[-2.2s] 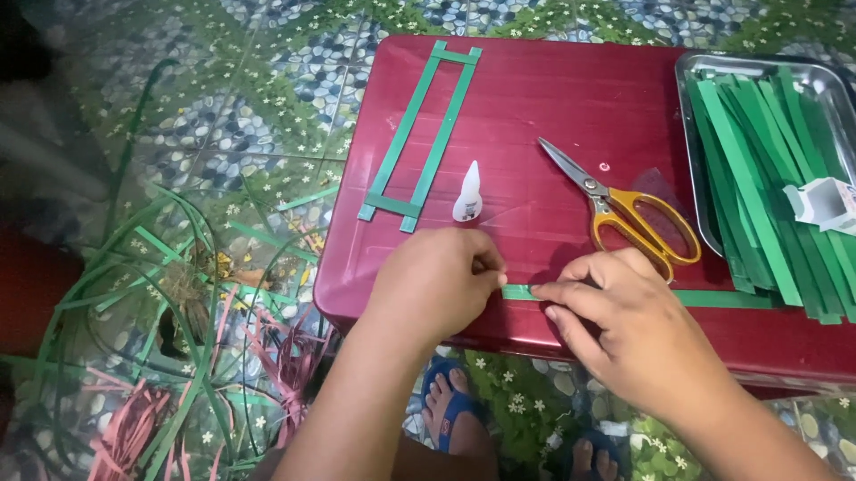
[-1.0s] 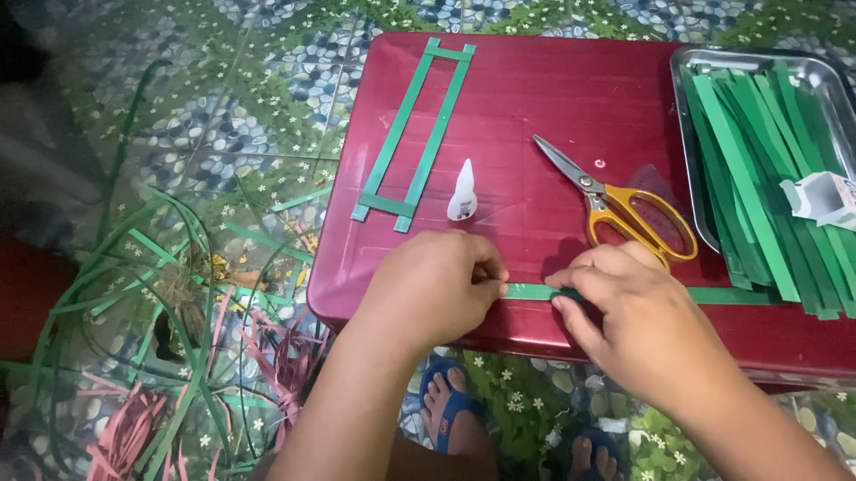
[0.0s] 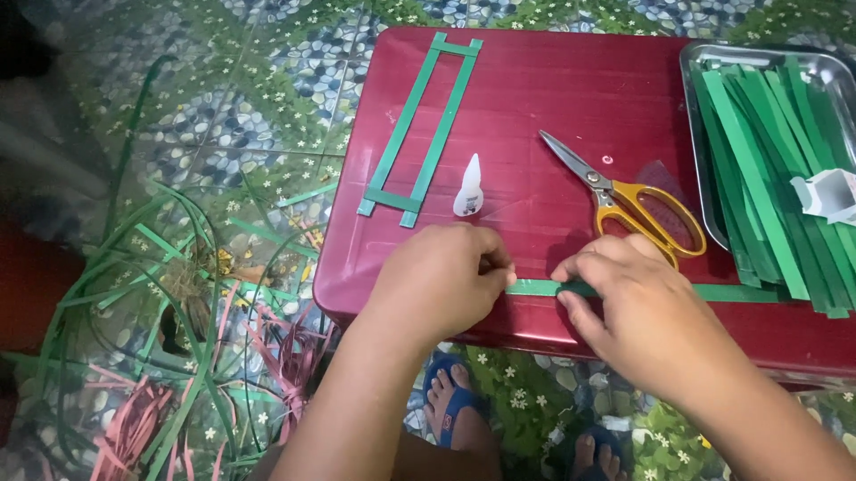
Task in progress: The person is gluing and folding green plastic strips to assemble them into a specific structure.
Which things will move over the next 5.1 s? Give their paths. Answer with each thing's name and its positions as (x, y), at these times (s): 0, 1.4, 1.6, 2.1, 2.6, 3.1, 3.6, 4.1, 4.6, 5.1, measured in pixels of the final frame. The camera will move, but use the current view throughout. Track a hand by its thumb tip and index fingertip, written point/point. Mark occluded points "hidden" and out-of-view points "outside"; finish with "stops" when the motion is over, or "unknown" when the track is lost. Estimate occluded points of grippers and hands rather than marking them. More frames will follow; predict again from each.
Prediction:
long layered green plastic strip: (701, 291) (706, 296) (705, 295) (695, 296) (695, 295) (690, 295) (687, 297) (692, 297) (713, 298) (731, 303)
right hand: (560, 301)/(557, 277) (561, 302)/(558, 278) (561, 302)/(557, 278) (573, 315)/(534, 288) (570, 319)/(552, 296) (572, 315)/(555, 301) (577, 312)/(565, 305) (579, 313)/(563, 303) (584, 302)/(558, 279) (572, 304)/(573, 279)

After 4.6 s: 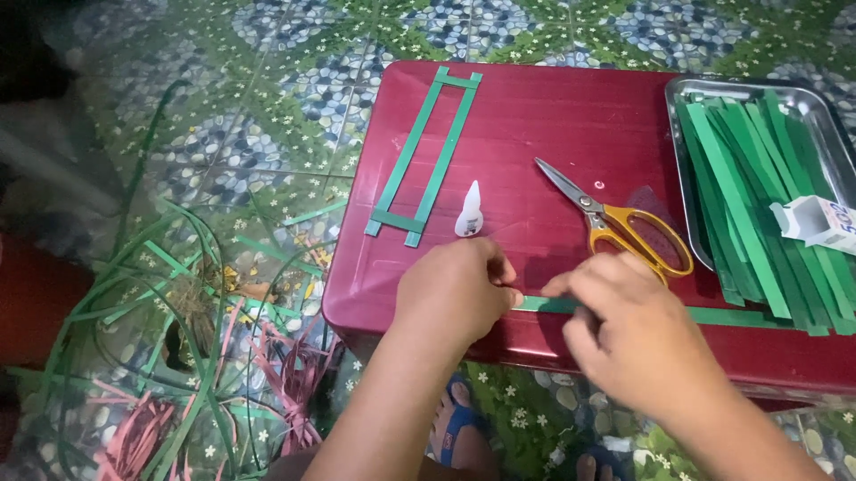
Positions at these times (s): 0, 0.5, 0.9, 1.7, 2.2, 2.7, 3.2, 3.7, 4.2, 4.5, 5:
long layered green plastic strip: (695, 315) (713, 320) (724, 335) (721, 346) (751, 338) (828, 356) (644, 386) (634, 386) stops
left hand: (514, 295)/(508, 290) (516, 295)/(506, 291) (506, 296)/(508, 298) (511, 312)/(511, 309) (556, 307)/(554, 299) (589, 302)/(588, 293) (600, 287)/(578, 300) (592, 287)/(581, 299) (592, 283)/(588, 296) stops
right hand: (578, 319)/(553, 297) (567, 321)/(567, 298) (566, 323)/(569, 300) (565, 324)/(565, 306) (582, 308)/(587, 306) (613, 302)/(615, 301) (609, 301)/(613, 321) (606, 302)/(602, 324) stops

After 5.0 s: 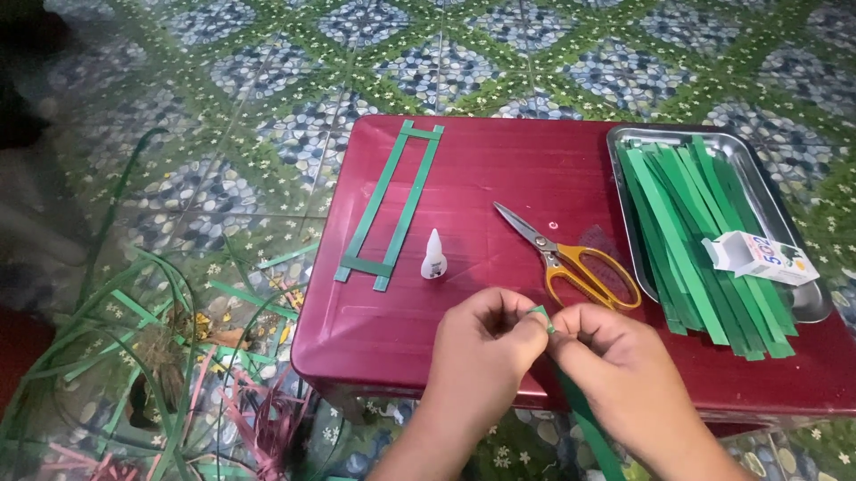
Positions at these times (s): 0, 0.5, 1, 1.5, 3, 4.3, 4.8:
long layered green plastic strip: (587, 421) (586, 423) (590, 424) (591, 425) (570, 405) (576, 423) (582, 425)
left hand: (536, 322)/(536, 332) (538, 316)/(534, 333) (541, 310)/(537, 329) (545, 313)/(536, 337) (531, 300)/(545, 314) (556, 344)/(585, 342) (562, 343)/(588, 343)
right hand: (553, 339)/(554, 358) (551, 339)/(557, 359) (555, 337)/(557, 359) (556, 336)/(559, 359) (553, 337)/(521, 324) (557, 365)/(555, 392) (565, 367)/(578, 393)

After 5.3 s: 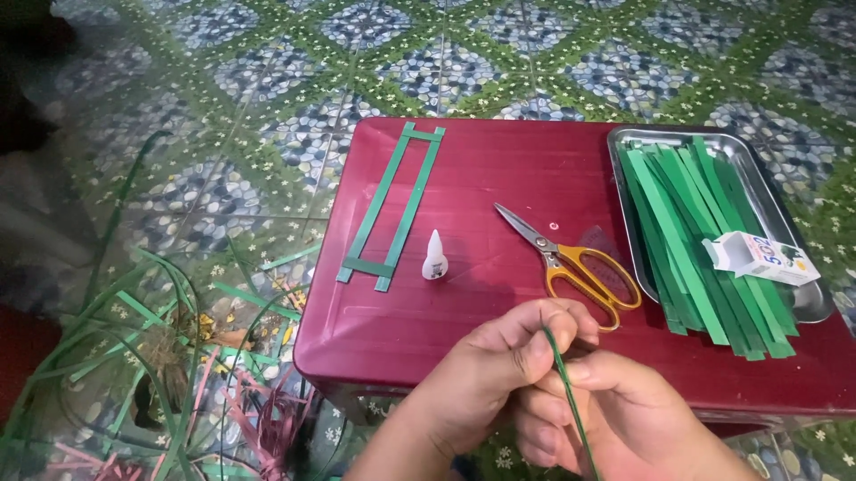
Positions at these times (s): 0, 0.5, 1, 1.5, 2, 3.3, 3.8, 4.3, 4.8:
long layered green plastic strip: (579, 425) (576, 428) (574, 424) (578, 433) (585, 431) (556, 411) (547, 399) (539, 405) (532, 409)
left hand: (552, 348)/(578, 342) (556, 350)/(588, 343) (553, 339)/(581, 338) (544, 356)/(566, 365) (550, 350)/(571, 354) (552, 340)/(566, 347) (533, 313)/(554, 334) (514, 288)/(532, 309) (515, 287)/(522, 329)
right hand: (561, 370)/(556, 376) (560, 364)/(566, 397) (557, 365)/(558, 387) (563, 378)/(551, 403) (570, 371)/(581, 401) (556, 364)/(543, 389) (540, 383)/(504, 381) (529, 386)/(495, 380) (519, 388)/(489, 383)

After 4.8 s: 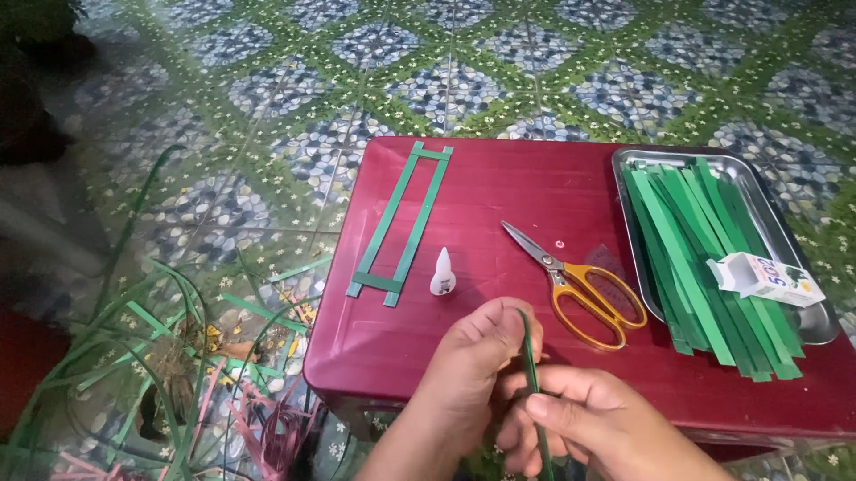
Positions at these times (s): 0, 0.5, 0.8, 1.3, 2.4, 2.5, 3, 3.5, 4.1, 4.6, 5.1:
long layered green plastic strip: (539, 426) (544, 427) (546, 421) (559, 406) (561, 407) (562, 407) (555, 412) (595, 372) (615, 365) (583, 336) (585, 328)
left hand: (523, 306)/(530, 347) (527, 309)/(541, 347) (533, 313)/(521, 336) (530, 311)/(556, 303) (526, 310)/(556, 301) (524, 307)/(562, 297) (520, 303)/(548, 310) (589, 365)/(580, 349) (611, 426)/(602, 388) (576, 360)/(601, 355) (577, 358)/(590, 324)
right hand: (526, 406)/(496, 400) (530, 400)/(499, 396) (534, 392)/(500, 396) (554, 372)/(509, 377) (547, 371)/(508, 385) (551, 369)/(516, 383) (540, 376)/(522, 393) (602, 329)/(554, 312) (639, 315)/(614, 284) (595, 326)/(590, 309) (582, 337)/(577, 334)

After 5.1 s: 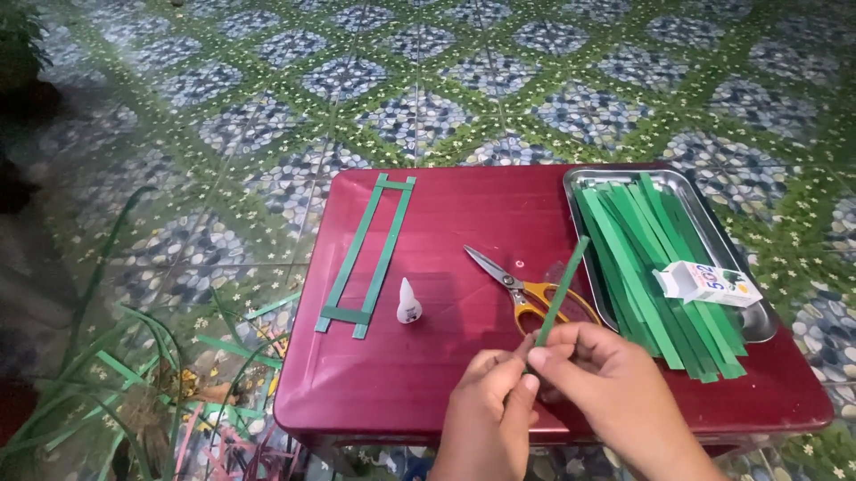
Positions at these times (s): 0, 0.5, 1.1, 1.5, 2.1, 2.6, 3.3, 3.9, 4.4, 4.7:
long layered green plastic strip: (538, 347) (545, 353) (540, 372) (544, 372) (550, 362) (552, 367) (543, 368) (545, 375) (538, 368) (539, 371)
left hand: (530, 378)/(542, 343) (543, 387)/(537, 344) (526, 365)/(539, 351) (536, 369)/(551, 366) (533, 367)/(547, 363) (553, 382)/(553, 368) (541, 385)/(541, 364) (543, 388)/(538, 373) (533, 375)/(533, 327) (537, 386)/(534, 319)
right hand: (535, 357)/(531, 354) (545, 354)/(536, 347) (541, 348)/(528, 337) (545, 343)/(533, 336) (558, 336)/(541, 322) (546, 347)/(537, 336) (543, 346)/(541, 323) (544, 352)/(528, 327) (542, 354)/(529, 335) (544, 353)/(530, 337)

